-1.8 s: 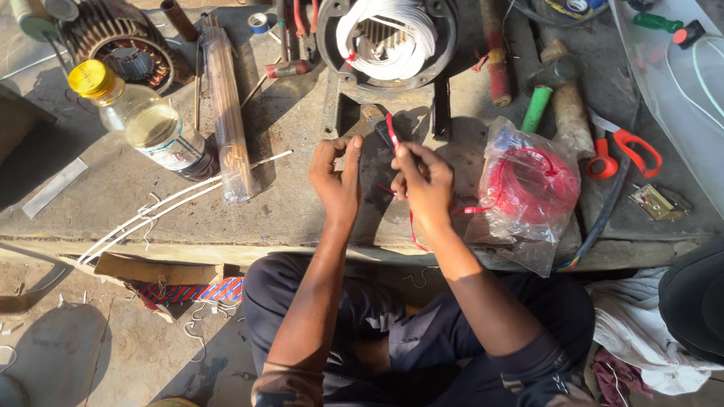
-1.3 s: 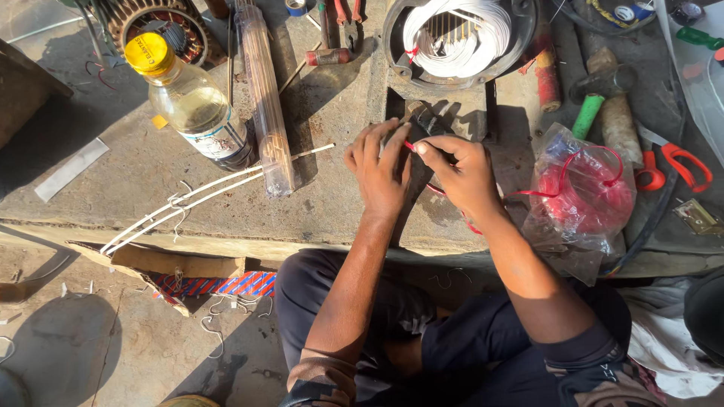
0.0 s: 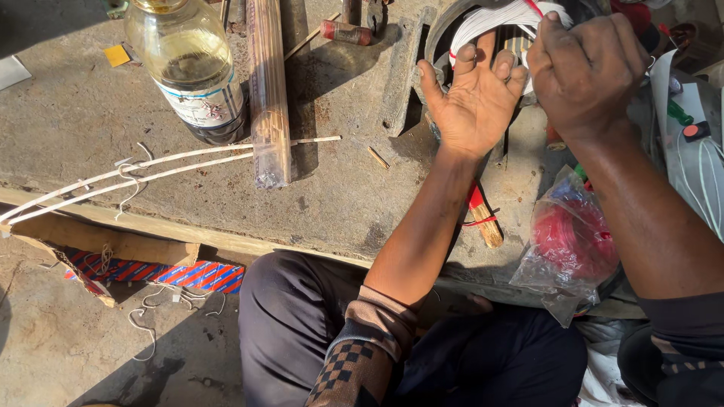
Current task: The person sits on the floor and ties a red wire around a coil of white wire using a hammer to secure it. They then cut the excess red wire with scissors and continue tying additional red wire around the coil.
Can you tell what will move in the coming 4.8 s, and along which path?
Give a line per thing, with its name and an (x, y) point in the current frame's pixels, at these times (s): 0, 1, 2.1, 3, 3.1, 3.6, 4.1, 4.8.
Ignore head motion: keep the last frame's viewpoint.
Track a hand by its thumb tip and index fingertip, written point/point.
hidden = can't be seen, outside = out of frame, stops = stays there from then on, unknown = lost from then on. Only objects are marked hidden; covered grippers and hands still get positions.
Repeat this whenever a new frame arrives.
red binding ribbon: (536, 14) (526, 122) (530, 24) (551, 62) (542, 49) (494, 62) (537, 87) (499, 102)
left hand: (418, 65)/(469, 69) (479, 61)/(482, 56) (492, 51)/(495, 34) (527, 68)/(521, 54) (529, 64)/(523, 48) (512, 62)/(511, 56) (518, 92)/(531, 97) (499, 113)/(506, 117)
right hand: (563, 34)/(552, 32) (561, 33)/(544, 23) (548, 39)/(548, 15) (541, 71)/(524, 71) (536, 76)/(523, 73) (481, 128)/(486, 122) (594, 134)/(625, 112) (565, 35)/(561, 16)

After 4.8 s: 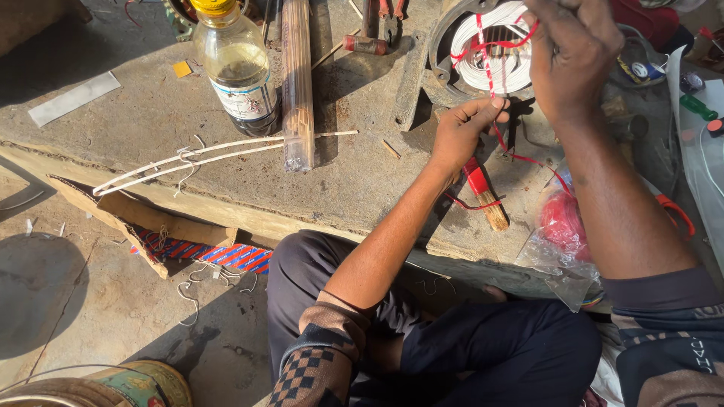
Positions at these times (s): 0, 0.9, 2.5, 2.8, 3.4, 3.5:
red binding ribbon: (493, 90) (515, 56) (504, 41) (507, 42) (512, 44) (513, 47)
left hand: (498, 104)/(508, 108) (465, 61)/(453, 92) (476, 44)/(477, 48) (470, 45)/(482, 40) (503, 16)/(498, 27) (503, 14)/(498, 30)
right hand: (539, 25)/(530, 8) (542, 20)/(543, 22) unknown

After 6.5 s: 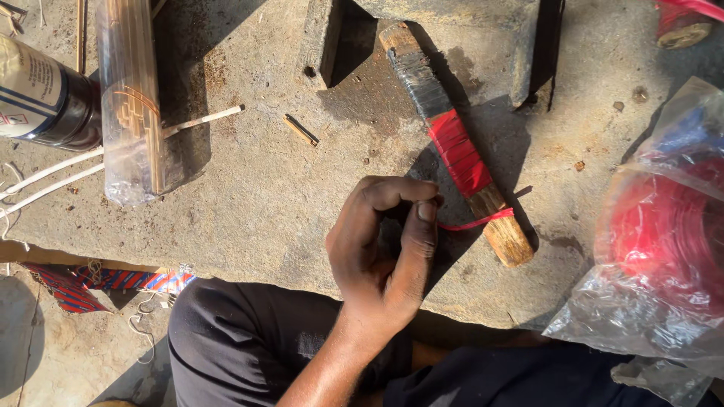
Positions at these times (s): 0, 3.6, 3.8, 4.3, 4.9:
red binding ribbon: hidden outside outside outside (380, 8)
left hand: (426, 204)/(426, 199) outside outside (425, 24)/(412, 82) (388, 81)/(392, 89)

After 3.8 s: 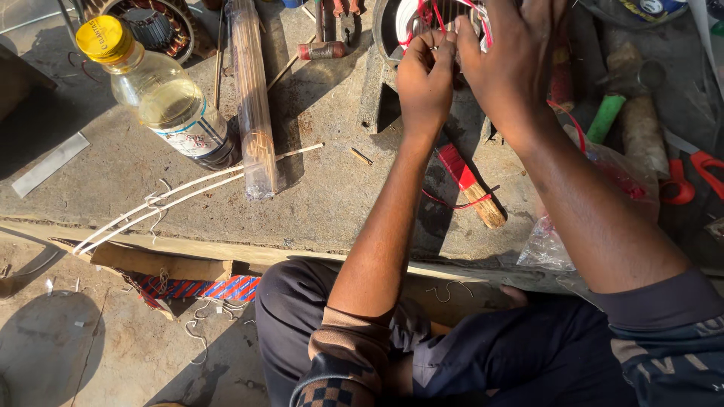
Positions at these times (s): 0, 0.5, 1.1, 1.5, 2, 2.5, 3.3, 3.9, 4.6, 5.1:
red binding ribbon: (439, 23) (440, 62) (424, 79) (445, 61) (450, 68) (451, 62) (424, 36) (437, 125) (444, 113) (452, 129)
left hand: (449, 35)/(453, 45) (448, 85)/(440, 115) (430, 111)/(427, 121) (430, 113)/(414, 94) (432, 28)/outside outside outside unknown
right hand: (463, 21)/(475, 2) (431, 15)/(447, 17) (413, 29)/(429, 62) (439, 69)/(439, 92) outside/(466, 31) outside/(460, 41) (417, 49)/(428, 74) (476, 59)/(462, 88) (482, 42)/(473, 80) (474, 72)/(467, 98)

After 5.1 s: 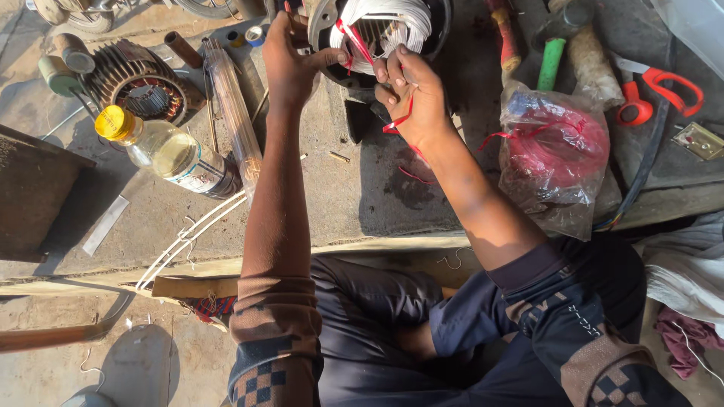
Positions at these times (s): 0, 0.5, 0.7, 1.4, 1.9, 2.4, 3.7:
red binding ribbon: (394, 111) (364, 88) (352, 90) (344, 68) (328, 67) (316, 66) (314, 52)
left hand: (348, 53)/(312, 27) (359, 43)/(363, 58) (343, 45)/(358, 61) (351, 94)/(358, 55) (324, 74)/(356, 92) (321, 97)/(315, 56) (302, 62)/(331, 89)
right hand: (397, 57)/(399, 80) (369, 113)/(378, 113) (383, 81)/(383, 83) (362, 87)/(379, 92) (336, 61)/(332, 52) (339, 73)/(325, 67) (306, 38)/(327, 54)

